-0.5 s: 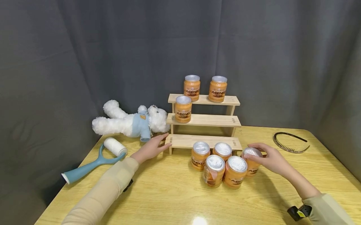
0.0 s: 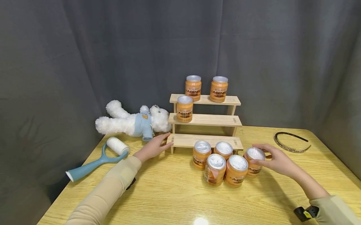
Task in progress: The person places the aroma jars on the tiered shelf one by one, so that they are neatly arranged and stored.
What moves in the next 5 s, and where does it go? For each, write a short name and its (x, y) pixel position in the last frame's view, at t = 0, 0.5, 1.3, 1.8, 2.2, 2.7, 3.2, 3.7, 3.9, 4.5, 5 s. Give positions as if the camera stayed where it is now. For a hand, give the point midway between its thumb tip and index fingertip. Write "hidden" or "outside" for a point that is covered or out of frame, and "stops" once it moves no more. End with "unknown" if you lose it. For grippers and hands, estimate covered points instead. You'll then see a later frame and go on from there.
orange aroma jar: (254, 161) (255, 160) (255, 161) (257, 150) (253, 139) (238, 124) (223, 116) (214, 113) (212, 113) (208, 111) (207, 110)
right hand: (249, 151) (251, 151) (251, 152) (255, 141) (252, 130) (239, 114) (222, 108) (212, 105) (211, 105) (207, 103) (206, 103)

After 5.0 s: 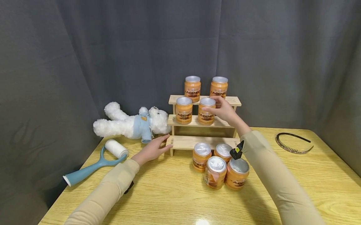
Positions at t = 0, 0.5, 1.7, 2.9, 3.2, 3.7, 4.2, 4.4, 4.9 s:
right hand: (206, 104) (206, 103) (209, 105) (228, 139) (230, 148) (233, 161) (238, 160) (238, 159) (240, 162)

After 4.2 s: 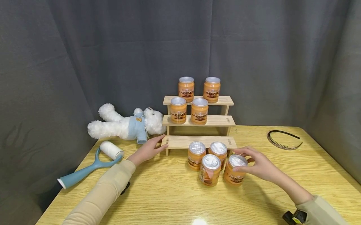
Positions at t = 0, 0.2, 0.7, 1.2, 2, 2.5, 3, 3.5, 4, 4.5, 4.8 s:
orange aroma jar: (235, 169) (236, 169) (236, 169) (240, 168) (242, 146) (235, 129) (226, 120) (222, 115) (220, 112) stops
right hand: (231, 157) (232, 157) (233, 159) (236, 157) (240, 135) (234, 118) (226, 112) (221, 105) stops

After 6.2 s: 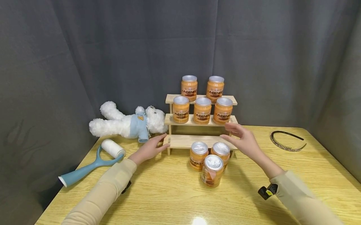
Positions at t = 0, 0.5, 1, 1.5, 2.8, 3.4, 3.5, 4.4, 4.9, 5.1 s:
orange aroma jar: (221, 153) (221, 153) (220, 154) (223, 157) (227, 160) (228, 157) (229, 155) (215, 130) (199, 123) (193, 123)
right hand: (222, 129) (216, 143) (215, 146) (218, 148) (224, 151) (225, 147) (226, 144) (213, 119) (197, 112) (192, 112)

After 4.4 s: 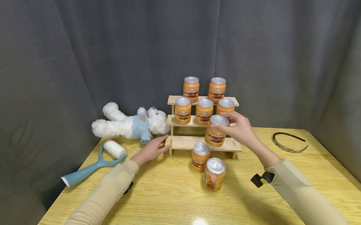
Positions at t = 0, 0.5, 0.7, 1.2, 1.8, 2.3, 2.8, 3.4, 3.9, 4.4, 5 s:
orange aroma jar: (217, 131) (201, 124) (195, 124) (186, 129) (182, 134) stops
right hand: (215, 120) (199, 113) (194, 113) (185, 118) (181, 126) (181, 125) (182, 125) (191, 125) (202, 133) (210, 152) (211, 162)

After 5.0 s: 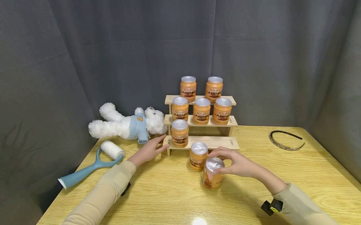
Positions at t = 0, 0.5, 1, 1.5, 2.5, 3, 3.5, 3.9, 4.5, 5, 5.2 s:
orange aroma jar: (214, 173) (215, 173) (217, 172) (217, 172) (223, 143) (215, 135) (207, 135) (205, 133) stops
right hand: (209, 161) (212, 161) (214, 162) (214, 164) (221, 134) (213, 127) (206, 126) (205, 125) (203, 126) (205, 125) (208, 126)

